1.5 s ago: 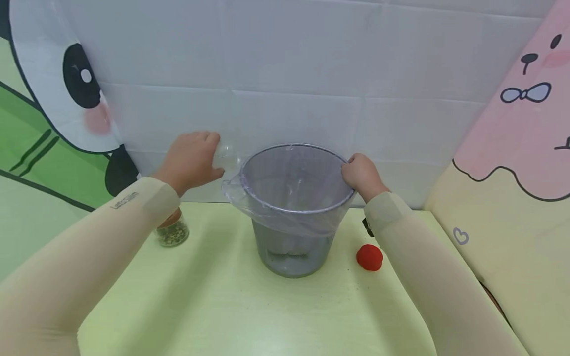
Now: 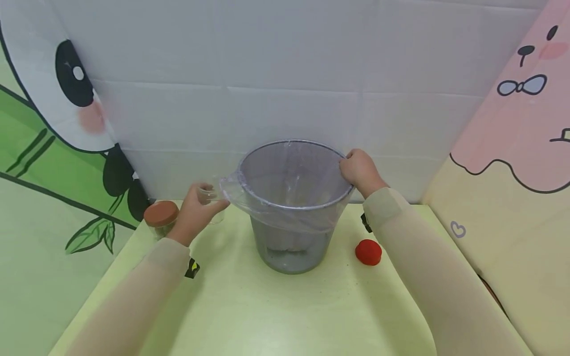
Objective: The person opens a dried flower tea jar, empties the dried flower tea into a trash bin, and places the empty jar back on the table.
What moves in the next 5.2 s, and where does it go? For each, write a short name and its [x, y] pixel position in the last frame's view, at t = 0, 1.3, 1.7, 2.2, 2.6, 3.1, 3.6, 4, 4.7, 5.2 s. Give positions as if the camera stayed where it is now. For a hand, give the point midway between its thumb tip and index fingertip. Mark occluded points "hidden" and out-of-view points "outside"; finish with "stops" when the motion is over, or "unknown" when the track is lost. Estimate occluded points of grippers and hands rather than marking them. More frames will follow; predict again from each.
small clear glass jar: [211, 201] [219, 220] stops
left hand: [213, 193] [221, 217] [219, 219] [219, 222] [216, 224] [213, 228] [205, 229] [196, 224] [163, 229] [146, 228]

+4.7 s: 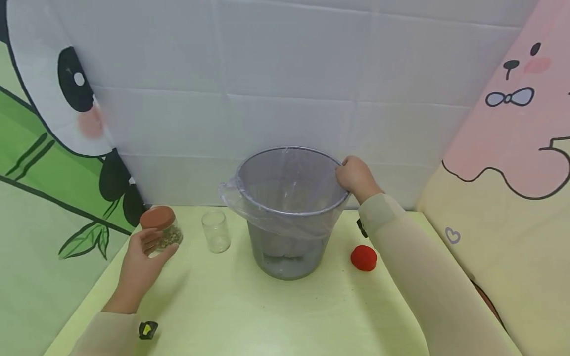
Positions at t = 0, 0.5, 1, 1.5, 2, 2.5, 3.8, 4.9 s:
clear dried flower tea jar: [163, 232] [163, 232] [163, 232] [164, 232] [164, 232] [163, 232] [164, 224] [181, 233]
brown screw lid: [158, 218] [158, 218] [158, 218] [158, 218] [158, 218] [157, 218] [158, 211] [177, 219]
left hand: [160, 235] [142, 233] [145, 226] [149, 223] [150, 223] [153, 222] [158, 213] [177, 221]

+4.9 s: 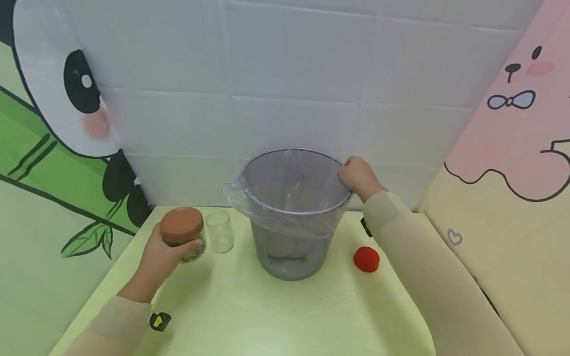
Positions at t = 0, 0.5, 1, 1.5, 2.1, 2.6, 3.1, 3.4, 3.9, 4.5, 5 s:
clear dried flower tea jar: [186, 239] [204, 242] [224, 251] [258, 260] [280, 263] [285, 270] [285, 271] [283, 270] [281, 268] [282, 271] [287, 274]
brown screw lid: [182, 224] [199, 226] [220, 235] [255, 247] [279, 250] [285, 257] [285, 259] [284, 258] [285, 259] [286, 262] [293, 267]
left hand: [182, 227] [199, 230] [222, 238] [255, 251] [279, 255] [283, 262] [284, 263] [282, 264] [282, 264] [285, 269] [290, 273]
right hand: [337, 172] [336, 171] [337, 170] [335, 168] [335, 169] [336, 169] [334, 168] [342, 167] [353, 185] [332, 227] [298, 252]

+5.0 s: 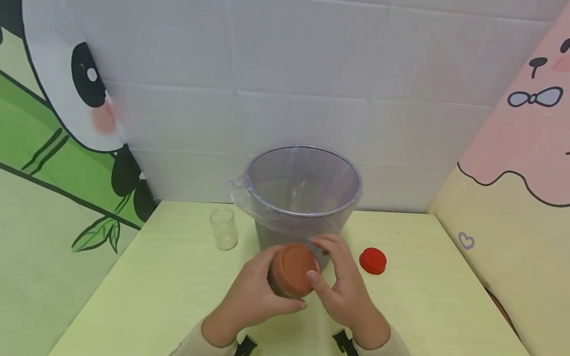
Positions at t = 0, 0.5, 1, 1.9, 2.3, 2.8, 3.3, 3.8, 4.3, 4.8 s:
clear dried flower tea jar: [290, 276] [292, 281] [296, 289] [290, 299] [287, 287] [289, 283] [287, 285] [285, 287] [289, 285] [291, 288]
brown screw lid: [297, 269] [303, 277] [308, 286] [305, 300] [302, 284] [303, 278] [302, 280] [300, 283] [304, 280] [306, 281]
left hand: [294, 275] [299, 279] [302, 284] [301, 298] [295, 283] [290, 282] [292, 287] stops
right hand: [302, 254] [287, 264] [283, 273] [282, 296] [279, 282] [290, 261] [282, 269] [281, 274] [292, 260] [286, 267]

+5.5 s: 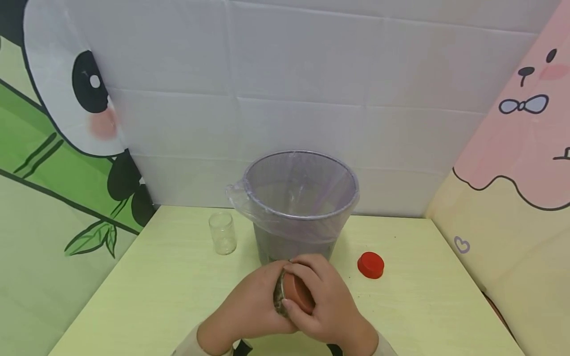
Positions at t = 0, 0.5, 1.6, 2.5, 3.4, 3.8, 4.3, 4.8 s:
clear dried flower tea jar: [285, 295] [283, 295] [288, 280] [289, 282] stops
brown screw lid: [299, 292] [300, 292] [351, 284] [397, 248] hidden hidden hidden hidden
left hand: [295, 294] [296, 293] [287, 283] stops
right hand: [277, 282] [280, 281] [330, 279] [380, 243] [384, 238] [384, 244] stops

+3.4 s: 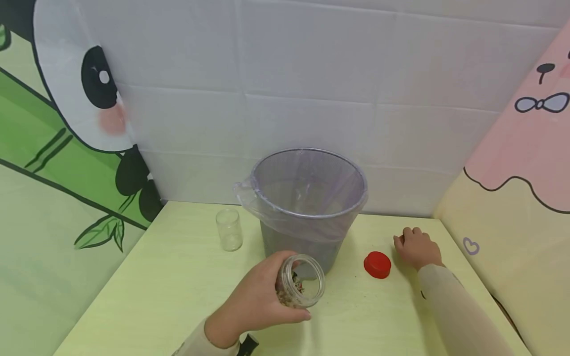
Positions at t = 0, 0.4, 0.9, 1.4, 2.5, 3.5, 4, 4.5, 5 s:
clear dried flower tea jar: [299, 283] [300, 284] [300, 285] [299, 284] [291, 280] [291, 282] [286, 283] [278, 287] [266, 266]
left hand: [298, 284] [299, 285] [299, 287] [298, 284] [290, 280] [290, 282] [286, 283] [277, 287] [267, 267]
right hand: [391, 238] [391, 243] [390, 246] [388, 243] [358, 170] [345, 167] stops

